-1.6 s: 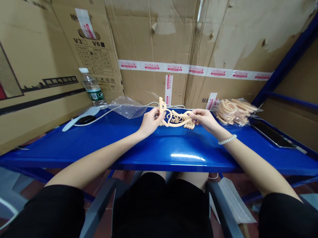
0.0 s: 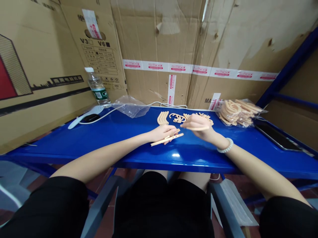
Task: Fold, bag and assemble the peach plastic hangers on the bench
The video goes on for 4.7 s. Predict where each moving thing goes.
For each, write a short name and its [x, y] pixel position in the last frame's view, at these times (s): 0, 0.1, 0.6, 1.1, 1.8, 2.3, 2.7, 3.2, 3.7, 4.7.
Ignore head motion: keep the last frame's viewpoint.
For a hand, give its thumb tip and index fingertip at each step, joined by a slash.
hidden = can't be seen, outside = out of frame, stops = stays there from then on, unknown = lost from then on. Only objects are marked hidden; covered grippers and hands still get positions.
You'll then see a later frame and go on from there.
peach plastic folding hanger: [167, 138] [167, 136] [169, 131] [171, 128] [172, 128] [169, 122] [169, 122] [166, 122] [168, 125] [171, 125]
left hand: [179, 130]/[175, 137] [179, 127]/[176, 134] [176, 119]/[176, 122] [173, 119]/[175, 116] [177, 125]/[178, 119] [171, 117]/[170, 119] [169, 117]/[170, 119] [166, 118]/[167, 121] [168, 121]/[169, 124] [173, 125]/[173, 123]
right hand: [187, 125]/[183, 128] [194, 114]/[190, 115] [209, 115]/[208, 112] [188, 123]/[182, 117] [177, 136]/[174, 137] [183, 129]/[180, 129] [184, 130]/[181, 132] [190, 119]/[190, 121] [203, 121]/[197, 124] [191, 122]/[186, 118]

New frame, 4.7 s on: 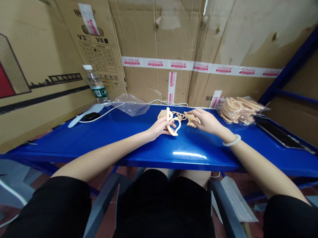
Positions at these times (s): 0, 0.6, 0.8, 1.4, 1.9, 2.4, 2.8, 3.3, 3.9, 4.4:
peach plastic folding hanger: [172, 124] [176, 122] [176, 121] [178, 127] [174, 127] [163, 129] [170, 126] [172, 126] [170, 123] [171, 120]
left hand: [174, 123]/[174, 121] [174, 119]/[178, 119] [172, 120]/[176, 119] [175, 126]/[177, 121] [175, 126]/[172, 128] [170, 117]/[174, 120] [171, 118]/[172, 118] [170, 116]/[171, 117] [169, 114]/[168, 112] [178, 130]/[178, 129]
right hand: [192, 120]/[187, 116] [186, 120]/[181, 114] [187, 115]/[186, 112] [179, 126]/[178, 131] [179, 127]/[182, 133] [194, 108]/[193, 116] [208, 113]/[202, 115] unknown

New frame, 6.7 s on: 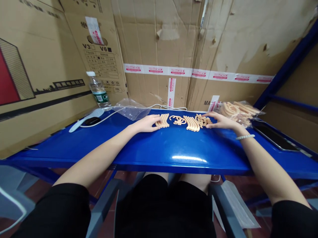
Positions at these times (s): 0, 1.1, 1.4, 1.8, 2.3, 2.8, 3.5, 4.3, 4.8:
left hand: [160, 127]/[161, 125] [175, 136]/[169, 122] [174, 130]/[167, 120] [173, 128]/[168, 117] [171, 128]/[168, 119] [170, 128]/[167, 119] [164, 126]/[167, 125] [193, 196]/[209, 181] [183, 183]/[185, 173]
right hand: [205, 125]/[201, 116] [184, 138]/[183, 124] [183, 130]/[183, 119] [181, 131]/[179, 117] [169, 130]/[171, 117] [173, 130]/[172, 118] [174, 134]/[174, 131] stops

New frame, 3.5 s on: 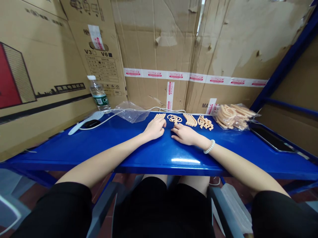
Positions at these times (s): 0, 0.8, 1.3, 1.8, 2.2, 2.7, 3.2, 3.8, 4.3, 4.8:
left hand: [162, 128]/[165, 127] [189, 196]/[205, 181] [182, 186]/[184, 176] [184, 190]/[189, 187] [181, 170]/[188, 167] [156, 124]/[161, 120] [154, 125]/[159, 122] stops
right hand: [172, 136]/[172, 133] [171, 136]/[171, 133] [172, 136]/[172, 133] [172, 136]/[171, 133] [187, 120]/[184, 121] [185, 122]/[181, 120] [180, 128]/[172, 127] [180, 128]/[171, 126] [178, 125]/[173, 123] [177, 124]/[175, 120]

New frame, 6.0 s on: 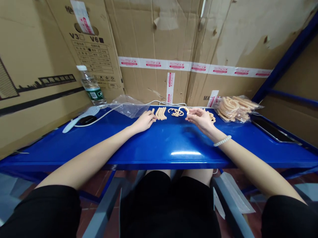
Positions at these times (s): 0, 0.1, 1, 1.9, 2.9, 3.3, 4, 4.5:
peach plastic hanger hook: [184, 110] [187, 107] [185, 116] [181, 119] [184, 119] [180, 119] [175, 118] [175, 118]
peach plastic hanger arm: [153, 113] [152, 112] [172, 113] [162, 125] [162, 119] [165, 117] stops
left hand: [154, 120]/[157, 120] [155, 119]/[156, 120] [177, 128]/[173, 118] [177, 130]/[170, 131] [178, 129]/[172, 125] stops
right hand: [186, 115]/[190, 111] [186, 116]/[191, 112] [177, 126]/[179, 124] [176, 125]/[179, 125] [175, 126]/[180, 125] [177, 123]/[177, 122] [188, 118]/[186, 119] [197, 103]/[196, 105]

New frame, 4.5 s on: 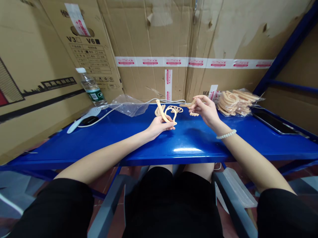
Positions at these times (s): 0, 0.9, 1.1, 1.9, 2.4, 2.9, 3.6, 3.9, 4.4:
peach plastic hanger hook: [173, 114] [175, 122] [175, 122] [172, 116] [174, 113] [168, 101] [178, 115] [178, 114] [179, 117]
peach plastic hanger arm: [162, 113] [160, 117] [163, 113] [162, 113] [162, 112] [152, 107] [165, 122] [165, 121] [166, 124]
peach plastic hanger arm: [189, 105] [185, 110] [186, 110] [185, 112] [185, 111] [180, 114] [189, 122] stops
left hand: [178, 124]/[171, 121] [175, 126]/[171, 120] [176, 126]/[172, 120] [175, 126]/[170, 120] [176, 124]/[171, 120] [164, 110]/[160, 109] [159, 123]/[156, 122] [159, 122]/[157, 122] [158, 125]/[156, 125]
right hand: [194, 98]/[193, 99] [177, 123]/[177, 120] [177, 124]/[177, 120] [177, 126]/[177, 121] [175, 125]/[177, 120] [187, 114]/[189, 112] [196, 124]/[197, 122] [197, 123]/[197, 121] [198, 124]/[198, 124]

